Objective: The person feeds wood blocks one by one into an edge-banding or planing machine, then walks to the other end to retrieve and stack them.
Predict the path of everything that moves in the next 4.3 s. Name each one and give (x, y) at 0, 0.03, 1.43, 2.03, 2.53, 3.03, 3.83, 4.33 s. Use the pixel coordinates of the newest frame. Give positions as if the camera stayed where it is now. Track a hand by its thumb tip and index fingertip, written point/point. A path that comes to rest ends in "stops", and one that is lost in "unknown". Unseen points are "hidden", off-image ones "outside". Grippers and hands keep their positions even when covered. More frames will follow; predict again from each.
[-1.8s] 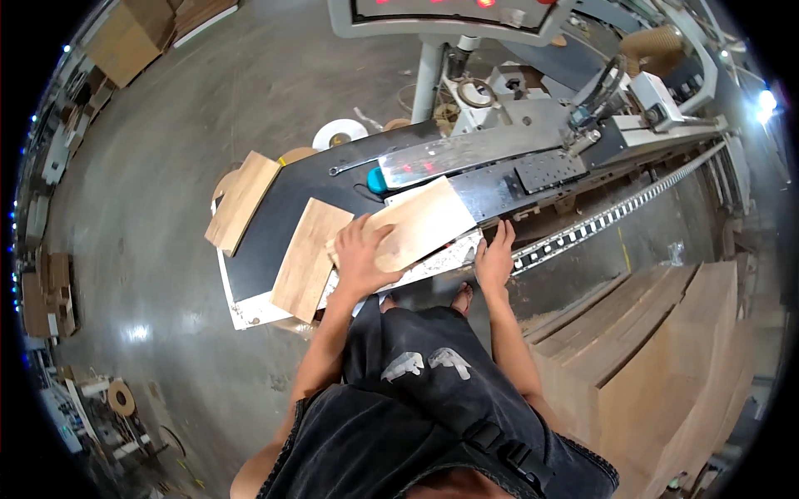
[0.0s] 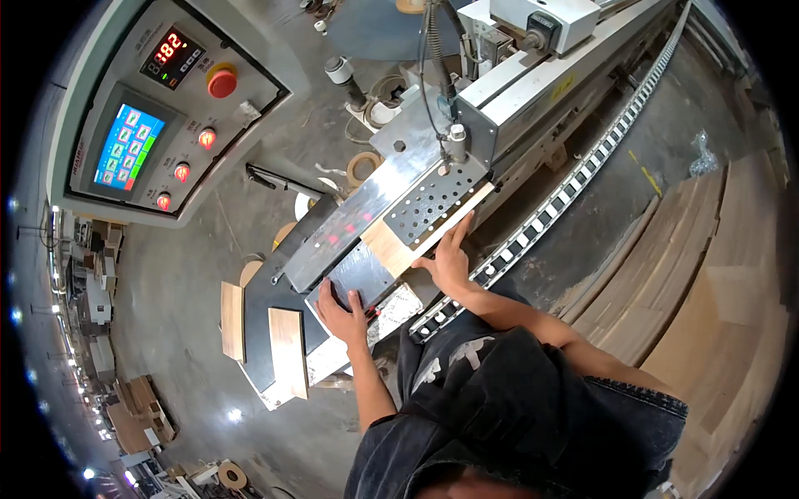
light wood board: (288, 353) (288, 353) (288, 353) (289, 340) (313, 325) (373, 280) (365, 265) (378, 260)
left hand: (352, 292)/(328, 280) (352, 292)/(328, 281) (320, 343)/(299, 337) (312, 363)/(283, 348) (328, 359)/(301, 335) (379, 314)/(360, 281) (369, 300)/(358, 270) (355, 292)/(342, 274)
right hand: (414, 261)/(461, 218) (416, 259)/(462, 216) (437, 262)/(448, 243) (428, 273)/(440, 262) (425, 277)/(434, 271) (429, 281)/(439, 259) (369, 311)/(386, 284) (372, 298)/(414, 263)

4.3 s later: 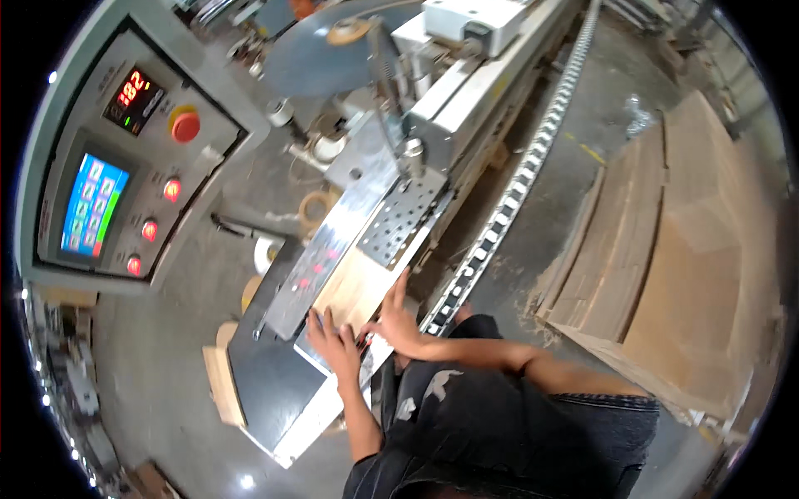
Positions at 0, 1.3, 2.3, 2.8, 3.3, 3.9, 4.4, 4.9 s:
left hand: (342, 326)/(325, 311) (321, 312)/(299, 309) (587, 355)/(587, 329) (659, 360)/(662, 334) (674, 358)/(669, 324) (668, 369)/(666, 332) (657, 352)/(676, 312) (658, 352)/(678, 314)
right hand: (360, 327)/(393, 284) (452, 236)/(462, 212) (576, 388)/(580, 376) (631, 397)/(630, 390) (649, 406)/(645, 403) (660, 377)/(657, 374) (652, 392)/(652, 389) (653, 387)/(656, 383)

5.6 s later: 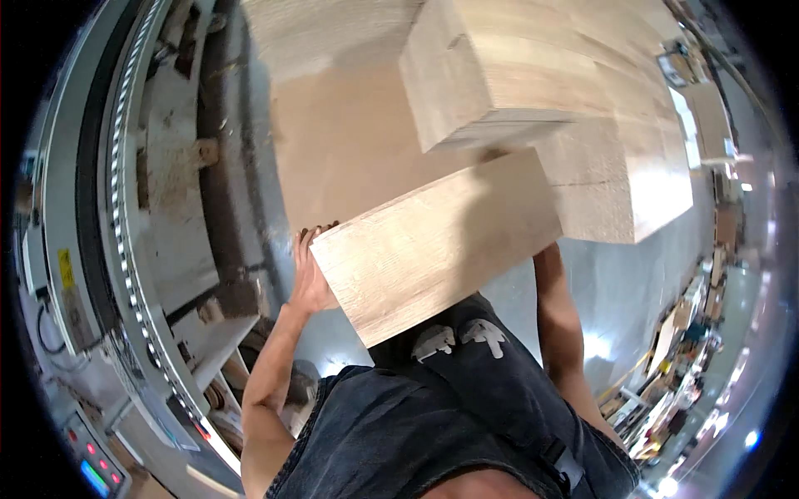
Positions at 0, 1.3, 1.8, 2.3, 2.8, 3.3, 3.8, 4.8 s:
stack of wood boards: (437, 243) (384, 278) (339, 362) (288, 443) (252, 463) (228, 455) (215, 445) (212, 487)
left hand: (352, 284)/(330, 233) (282, 270)/(323, 259) (267, 358)/(299, 327) (280, 460)/(284, 431) (292, 485)/(281, 472) (289, 479)/(277, 466) (269, 469)/(259, 457) outside

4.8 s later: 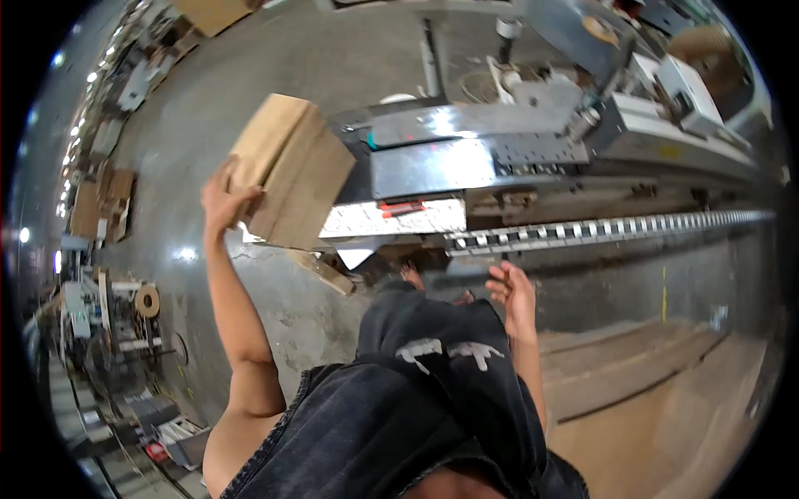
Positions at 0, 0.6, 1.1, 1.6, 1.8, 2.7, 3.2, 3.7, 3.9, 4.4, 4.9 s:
light wood board: (265, 147) (441, 184) (453, 174) (475, 168) (489, 169) (554, 179) hidden hidden hidden hidden hidden
left hand: (258, 192)/(241, 160) (425, 220)/(428, 183) (432, 199)/(431, 172) (403, 197)/(398, 175) (422, 203)/(415, 179) (503, 210)/(499, 181) (510, 255)/(501, 227) (503, 243)/(494, 216) (504, 236)/(493, 207) (497, 224)/(482, 184) (491, 217)/(480, 178)
right hand: (512, 268)/(500, 264) (450, 228)/(475, 214) (434, 212)/(484, 200) (433, 193)/(488, 194) (450, 192)/(500, 193) (544, 180)/(586, 180) (588, 245)/(602, 239) (457, 323)/(475, 329) (428, 329)/(448, 342) (421, 328)/(440, 351) (420, 327)/(437, 350)

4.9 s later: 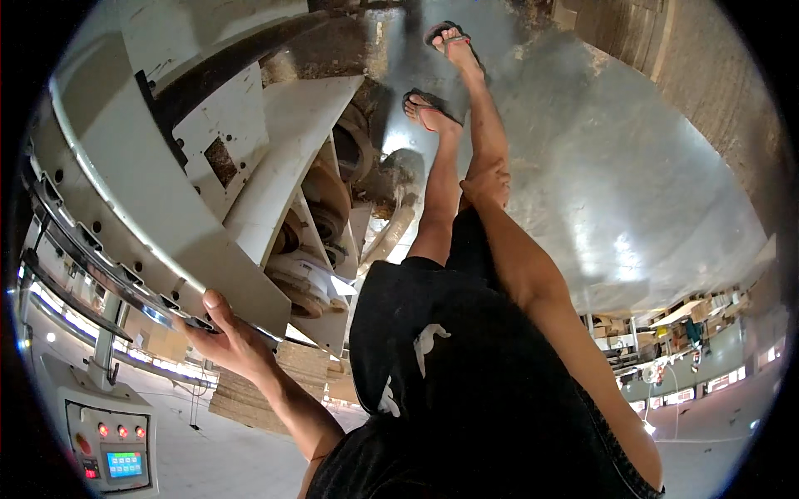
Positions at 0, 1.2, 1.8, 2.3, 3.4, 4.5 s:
light wood board: hidden hidden hidden hidden (250, 411) (180, 293)
left hand: (203, 293)/(171, 300) (202, 288)/(170, 303) (201, 291)/(168, 301) (221, 329)/(172, 324) (276, 408)/(263, 415) (243, 326)/(221, 328)
right hand: (462, 184)/(507, 161) (443, 181)/(490, 151) (438, 177)/(482, 148) (494, 159)/(522, 139) (285, 267)/(268, 212) (231, 281)/(177, 242)

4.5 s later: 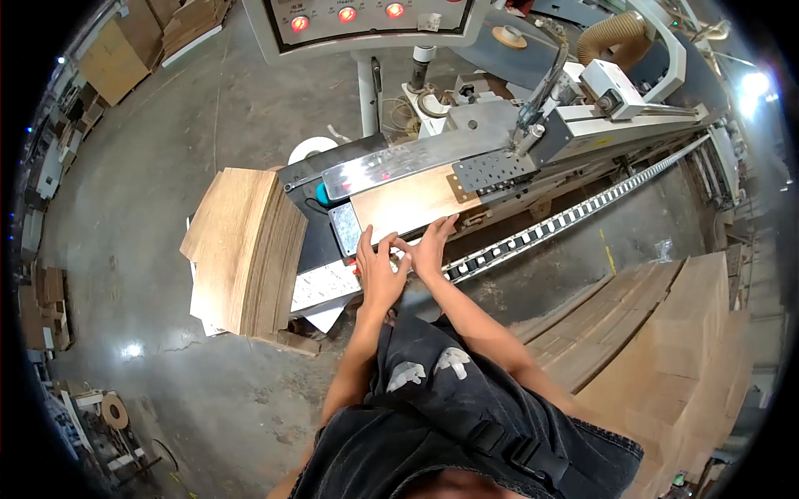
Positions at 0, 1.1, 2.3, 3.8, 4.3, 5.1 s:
light wood board: (413, 203) (500, 194) hidden hidden hidden hidden
light wood board: hidden hidden (231, 238) (413, 203) (434, 197) (476, 198)
left hand: (404, 255)/(391, 233) (444, 235)/(438, 220) (258, 290)/(213, 262) (402, 241)/(398, 208) (412, 248)/(403, 227) (470, 248)/(465, 228)
right hand: (395, 238)/(446, 216) (479, 201)/(524, 188) (479, 230)/(486, 227) (395, 253)/(433, 223) (407, 239)/(451, 218) (454, 221)/(494, 200)

